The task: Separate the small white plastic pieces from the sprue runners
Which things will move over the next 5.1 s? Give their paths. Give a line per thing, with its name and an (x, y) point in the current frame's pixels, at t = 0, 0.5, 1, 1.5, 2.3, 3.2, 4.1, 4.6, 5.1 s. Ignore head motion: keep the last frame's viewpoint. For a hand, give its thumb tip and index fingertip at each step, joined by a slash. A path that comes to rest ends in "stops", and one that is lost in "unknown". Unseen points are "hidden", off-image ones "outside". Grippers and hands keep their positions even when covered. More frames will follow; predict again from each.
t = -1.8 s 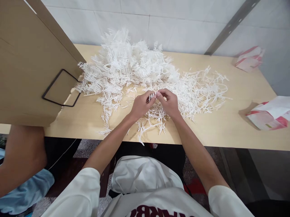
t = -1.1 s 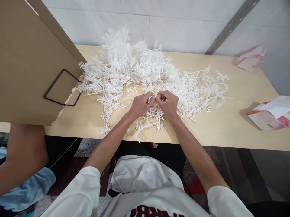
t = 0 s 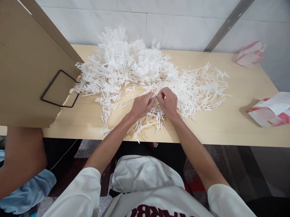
white plastic sprue runner with sprigs: (149, 115) (148, 115) (151, 116) (150, 115) (145, 113) (147, 114) (141, 111) (148, 110) (149, 112)
left hand: (155, 98)/(153, 101) (153, 96)/(151, 91) (153, 100)/(154, 93) (155, 98)/(155, 98) (145, 89)/(144, 92) (152, 94)/(151, 95) (140, 88)/(140, 91) (148, 94)/(155, 86) (154, 98)/(156, 85)
right hand: (160, 92)/(161, 97) (157, 92)/(157, 97) (154, 94)/(154, 96) (160, 96)/(161, 99) (162, 97)/(168, 101) (154, 94)/(158, 99) (154, 99)/(154, 103) (162, 89)/(159, 84) (163, 88)/(159, 94)

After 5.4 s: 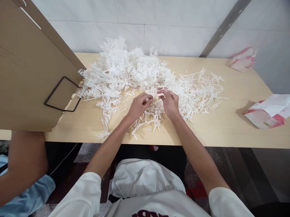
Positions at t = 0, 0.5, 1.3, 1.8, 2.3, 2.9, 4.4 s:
white plastic sprue runner with sprigs: (148, 115) (148, 115) (153, 103) (155, 100) (159, 94) (151, 100) (146, 102)
left hand: (153, 99)/(153, 99) (142, 88)/(143, 90) (139, 93)/(135, 81) (136, 87)/(132, 82) (120, 85)/(118, 84) (153, 100)/(148, 103) (153, 98)/(151, 96)
right hand: (164, 90)/(156, 93) (145, 104)/(147, 98) (167, 87)/(171, 89) (179, 87)/(180, 85) (176, 85)/(175, 88) (154, 95)/(157, 95) (153, 96)/(153, 93)

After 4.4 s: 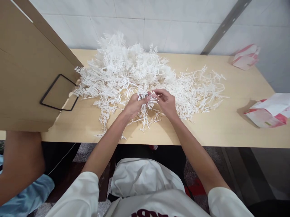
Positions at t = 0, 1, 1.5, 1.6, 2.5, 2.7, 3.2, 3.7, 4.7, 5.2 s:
white plastic sprue runner with sprigs: (146, 101) (145, 101) (144, 96) (135, 96) (144, 99) (145, 101) (146, 102) (144, 102) (140, 101) (140, 102)
left hand: (153, 97)/(151, 95) (151, 97)/(149, 98) (146, 96)/(144, 99) (142, 93)/(141, 97) unknown
right hand: (152, 95)/(152, 92) (153, 94)/(152, 92) (155, 99)/(157, 102) (156, 98)/(158, 102) (152, 96)/(153, 102) (154, 94)/(156, 102) (154, 95)/(157, 102) (153, 99)/(152, 102) (151, 96)/(151, 93) (150, 98)/(153, 103)

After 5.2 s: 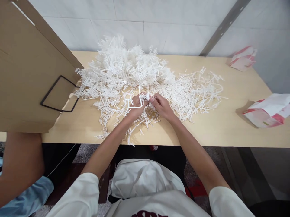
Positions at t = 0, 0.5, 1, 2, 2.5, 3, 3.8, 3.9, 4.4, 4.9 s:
white plastic sprue runner with sprigs: (140, 103) (142, 103) (143, 103) (143, 103) (139, 101) (149, 109) (144, 103) (143, 101) (144, 106) (144, 102)
right hand: (150, 99)/(154, 103) (150, 100)/(154, 106) (152, 98)/(154, 105) (152, 101)/(151, 104) (150, 100)/(150, 102) (152, 105)/(158, 108) (155, 101)/(159, 105) (156, 97)/(161, 104) (150, 104)/(153, 105) (151, 104)/(153, 111)

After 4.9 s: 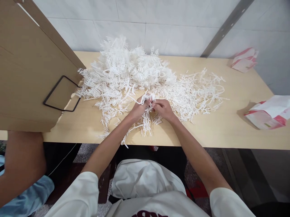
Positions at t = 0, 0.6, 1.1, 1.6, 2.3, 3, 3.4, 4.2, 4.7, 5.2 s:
white plastic sprue runner with sprigs: (145, 102) (142, 101) (140, 101) (142, 102) (146, 105) (140, 103) (142, 104) (137, 100) (139, 103) hidden
right hand: (152, 105)/(154, 111) (154, 99)/(156, 105) (156, 103)/(156, 106) (154, 100)/(154, 103) (162, 97)/(160, 102) (153, 98)/(151, 98) (156, 101)/(157, 105) (157, 94)/(155, 95) (156, 102)/(155, 105) (161, 95)/(159, 98)

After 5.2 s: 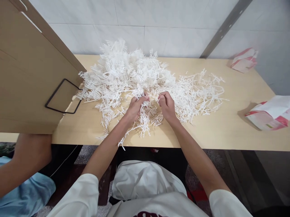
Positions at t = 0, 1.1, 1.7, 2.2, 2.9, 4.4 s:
white plastic sprue runner with sprigs: hidden (142, 102) (140, 108) (139, 109) (141, 110) (142, 110)
right hand: (160, 97)/(157, 100) (157, 95)/(154, 101) (153, 98)/(157, 98) (154, 99)/(153, 98) (152, 98)/(151, 99) (154, 98)/(150, 99)

